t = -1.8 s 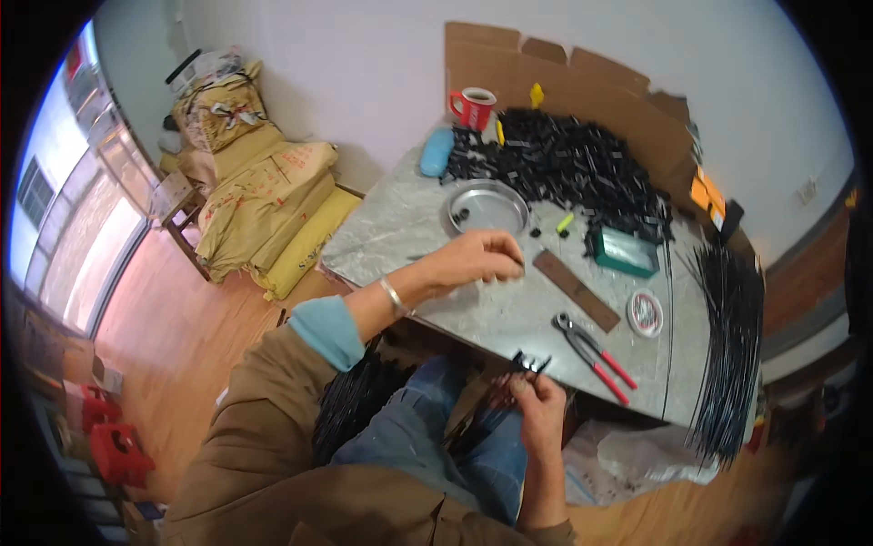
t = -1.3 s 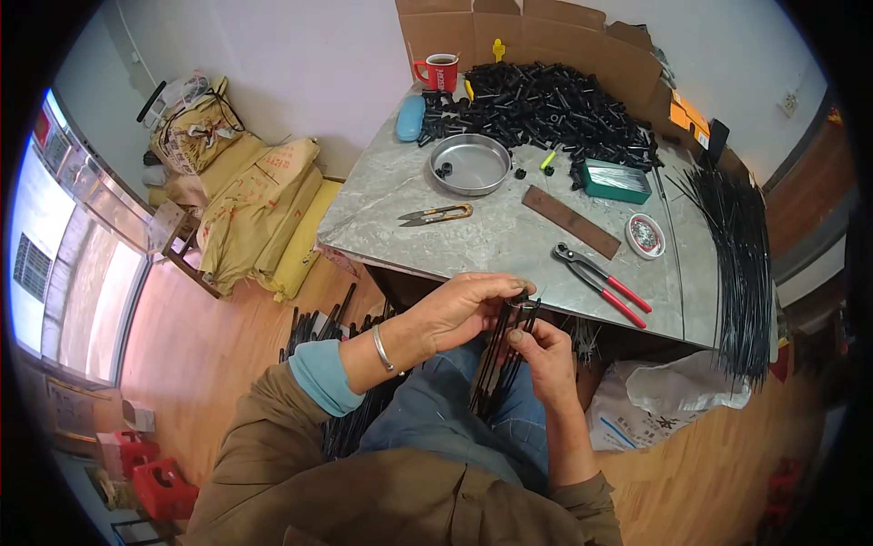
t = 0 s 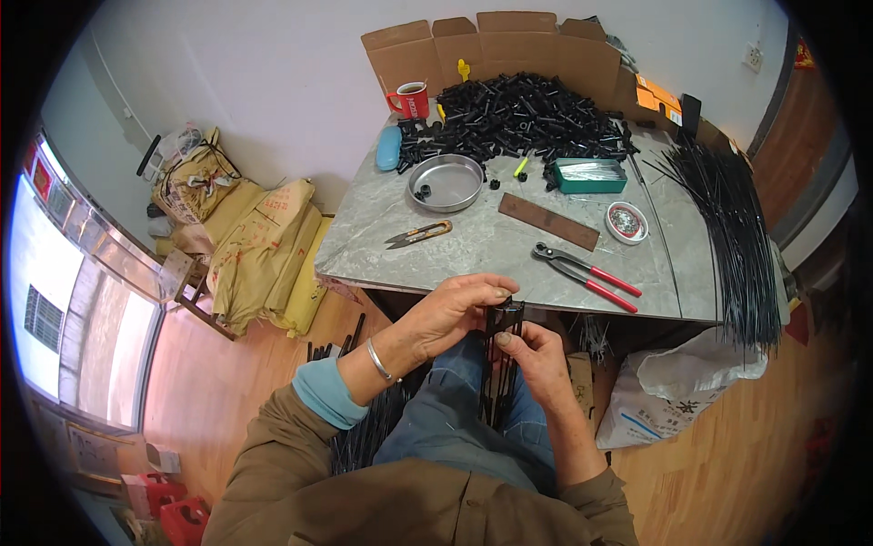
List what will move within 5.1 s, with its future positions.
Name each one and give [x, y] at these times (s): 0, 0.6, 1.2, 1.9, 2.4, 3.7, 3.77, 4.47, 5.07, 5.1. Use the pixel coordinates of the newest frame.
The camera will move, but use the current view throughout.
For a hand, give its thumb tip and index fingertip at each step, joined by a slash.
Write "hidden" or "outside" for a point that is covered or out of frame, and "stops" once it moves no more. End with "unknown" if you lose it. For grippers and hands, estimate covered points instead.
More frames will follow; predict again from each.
black umbrella rib bundle: [499, 366] [497, 365] [502, 368] [505, 370] [505, 389] [501, 392] [498, 393] [483, 395] [474, 395] [474, 397]
small black plastic hub: [506, 300] [507, 300] [513, 304] [519, 303] [524, 341] [511, 320] [508, 317] [510, 322] [499, 328] [500, 326]
left hand: [499, 294]/[514, 291] [497, 291]/[514, 293] [504, 293]/[516, 295] [519, 313]/[528, 297] [520, 338]/[542, 335] [530, 342]/[527, 341] [528, 337]/[525, 337] [496, 301]/[518, 331] [476, 297]/[510, 330] [479, 297]/[513, 331]
right hand: [500, 337]/[496, 342] [498, 336]/[498, 346] [505, 337]/[502, 342] [519, 329]/[514, 338] [515, 358]/[518, 370] [510, 350]/[515, 366] [509, 349]/[511, 359] [540, 308]/[544, 316] [585, 280]/[596, 275] [585, 281]/[598, 275]

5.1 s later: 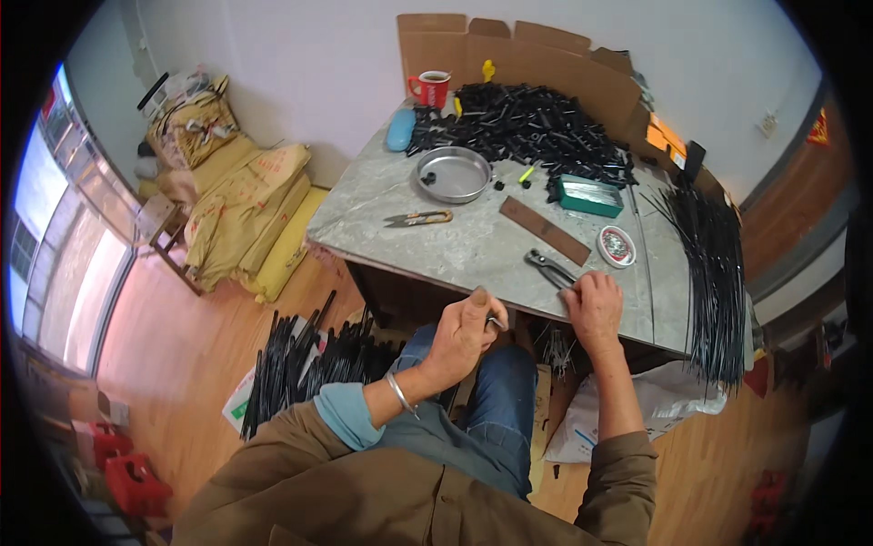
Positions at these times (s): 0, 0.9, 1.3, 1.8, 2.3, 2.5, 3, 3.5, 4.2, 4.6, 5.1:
red-handled pincers: [562, 278] [540, 351] [534, 359] [524, 381] [524, 391] [535, 372] [521, 391] [523, 395] [518, 387] [621, 241] [622, 230]
left hand: [476, 288]/[499, 327] [491, 288]/[508, 321] [491, 292]/[498, 329] [477, 291]/[491, 332] [481, 295]/[491, 337] [479, 295]/[491, 333] [487, 301]/[494, 344] [492, 306]/[499, 351] [480, 297]/[489, 345] [480, 297]/[490, 342] [472, 287]/[487, 336]
right hand: [567, 292]/[580, 289] [542, 368]/[559, 355] [549, 380]/[538, 345] [520, 405]/[525, 396] [522, 413]/[523, 408] [539, 380]/[537, 360] [513, 400]/[501, 399] [516, 407]/[504, 422] [525, 404]/[524, 387] [617, 247]/[623, 244] [619, 236]/[626, 238]

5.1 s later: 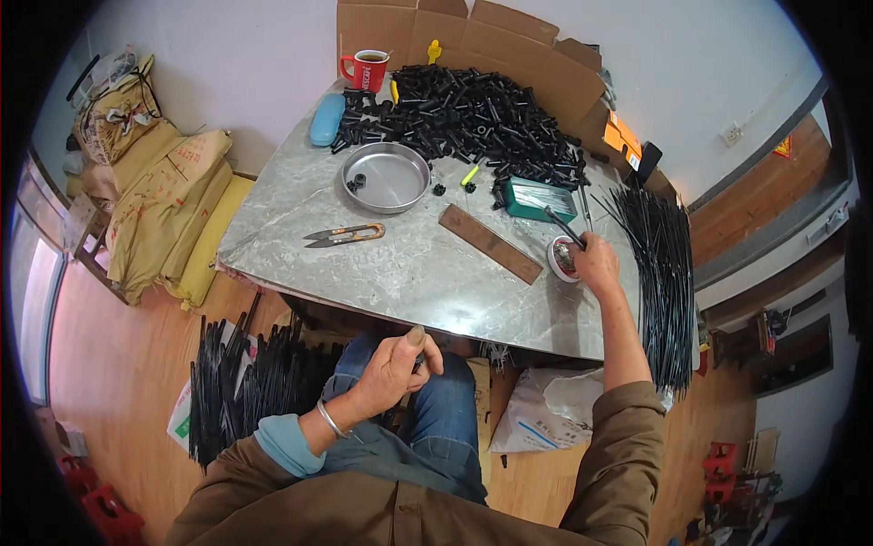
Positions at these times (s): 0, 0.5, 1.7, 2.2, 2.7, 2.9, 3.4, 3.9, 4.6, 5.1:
small black plastic hub: [419, 360] [438, 367] [439, 352] [415, 353] [404, 354] [395, 349] [402, 354] [402, 354] [410, 353] hidden
red-handled pincers: [576, 239] [562, 284] [550, 280] [488, 300] [467, 307] [483, 311] [481, 321] [482, 321] [489, 325] [461, 362]
left hand: [418, 327]/[435, 374] [444, 380]/[474, 353] [438, 354]/[461, 334] [400, 352]/[430, 330] [391, 358]/[418, 329] [381, 349]/[414, 329] [391, 355]/[419, 332] [391, 355]/[420, 333] [398, 356]/[424, 332] [379, 348]/[415, 347]
right hand: [573, 247]/[580, 248] [548, 302]/[539, 309] [529, 298]/[526, 311] [444, 325]/[437, 341] [426, 326]/[421, 335] [427, 336]/[419, 350] [420, 349]/[411, 351] [420, 349]/[412, 350] [428, 351]/[418, 352] [402, 386]/[397, 373]

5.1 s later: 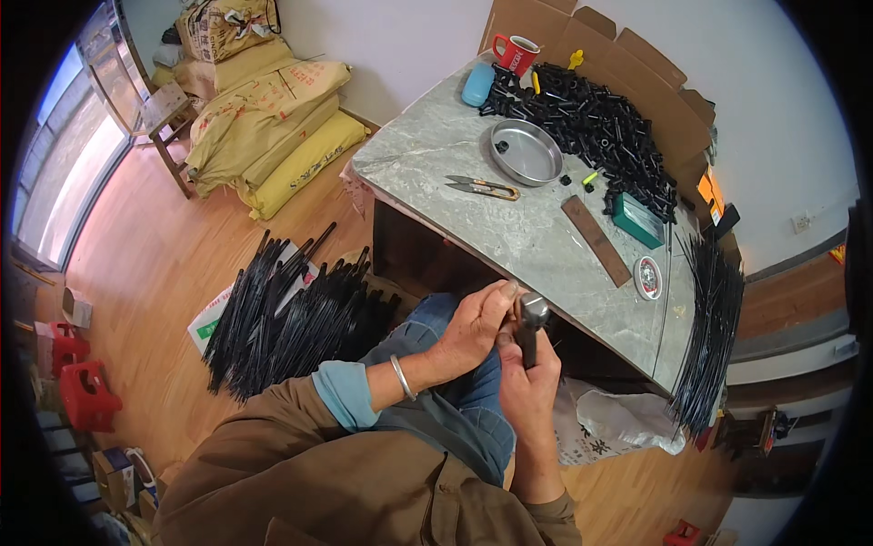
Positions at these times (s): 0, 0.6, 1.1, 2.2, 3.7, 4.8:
red-handled pincers: [529, 341] [542, 406] [547, 406] [594, 319] [620, 328] [620, 328]
black umbrella rib bundle: hidden hidden hidden hidden [725, 308] [777, 296]
left hand: [511, 290]/[527, 303] [531, 301]/[529, 348] [532, 317]/[521, 352] [402, 69]/[448, 81] [388, 300]/[383, 296] [430, 329]/[429, 318]
right hand: [511, 333]/[509, 320] [528, 416]/[513, 406] [525, 409]/[520, 405] [575, 327]/[594, 324] [715, 316]/[716, 325] [774, 293]/[771, 302]

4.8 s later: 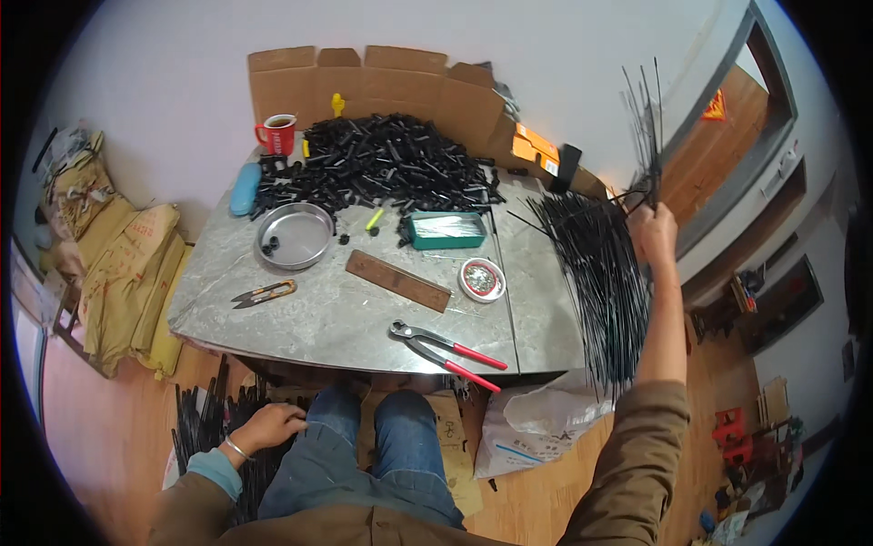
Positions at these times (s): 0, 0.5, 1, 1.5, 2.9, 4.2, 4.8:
black umbrella rib bundle: [652, 205] [385, 263] [382, 160] [373, 227] [393, 236] [342, 290] [391, 333]
left hand: [306, 427]/[305, 416] [395, 239]/[424, 256] [408, 122]/[421, 145] [373, 151]/[391, 182] [422, 223]/[434, 225] [352, 385]/[379, 380] [395, 365]/[410, 362]
right hand: [645, 205]/[648, 215] [387, 335]/[392, 341] [345, 228]/[348, 236] [377, 255]/[362, 269] [543, 299]/[541, 307] [379, 277]/[373, 260] [463, 351]/[469, 324]

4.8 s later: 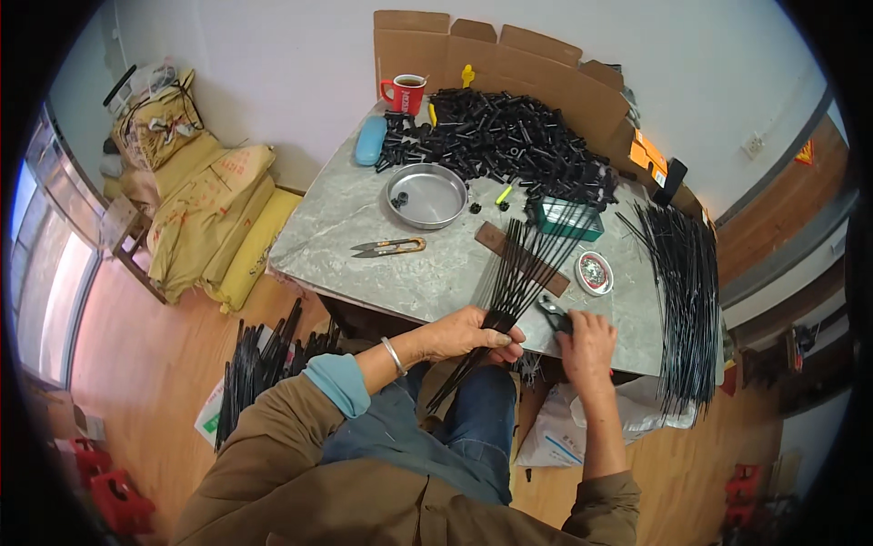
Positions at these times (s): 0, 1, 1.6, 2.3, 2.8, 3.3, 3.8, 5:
red-handled pincers: [563, 325] [592, 337] stops
black umbrella rib bundle: [507, 307] [515, 306] [530, 276] [521, 296] [519, 299] [525, 298] [530, 302] [520, 302]
thin silver wire: hidden hidden [554, 217] [588, 184] [570, 275] [575, 277] [585, 282] [576, 278]
left hand: [507, 339]/[519, 338] [509, 328]/[522, 238] [560, 301]/[575, 288] [553, 290]/[570, 282] [546, 284]/[565, 273] [552, 289]/[566, 277] [559, 297]/[576, 288] [552, 305]/[566, 295]
right hand: [562, 336]/[574, 311] [516, 306]/[500, 295] [563, 211]/[563, 208] [593, 181]/[587, 177] [590, 286]/[591, 271] [591, 294]/[590, 273] [596, 294]/[601, 285] [579, 284]/[578, 275]

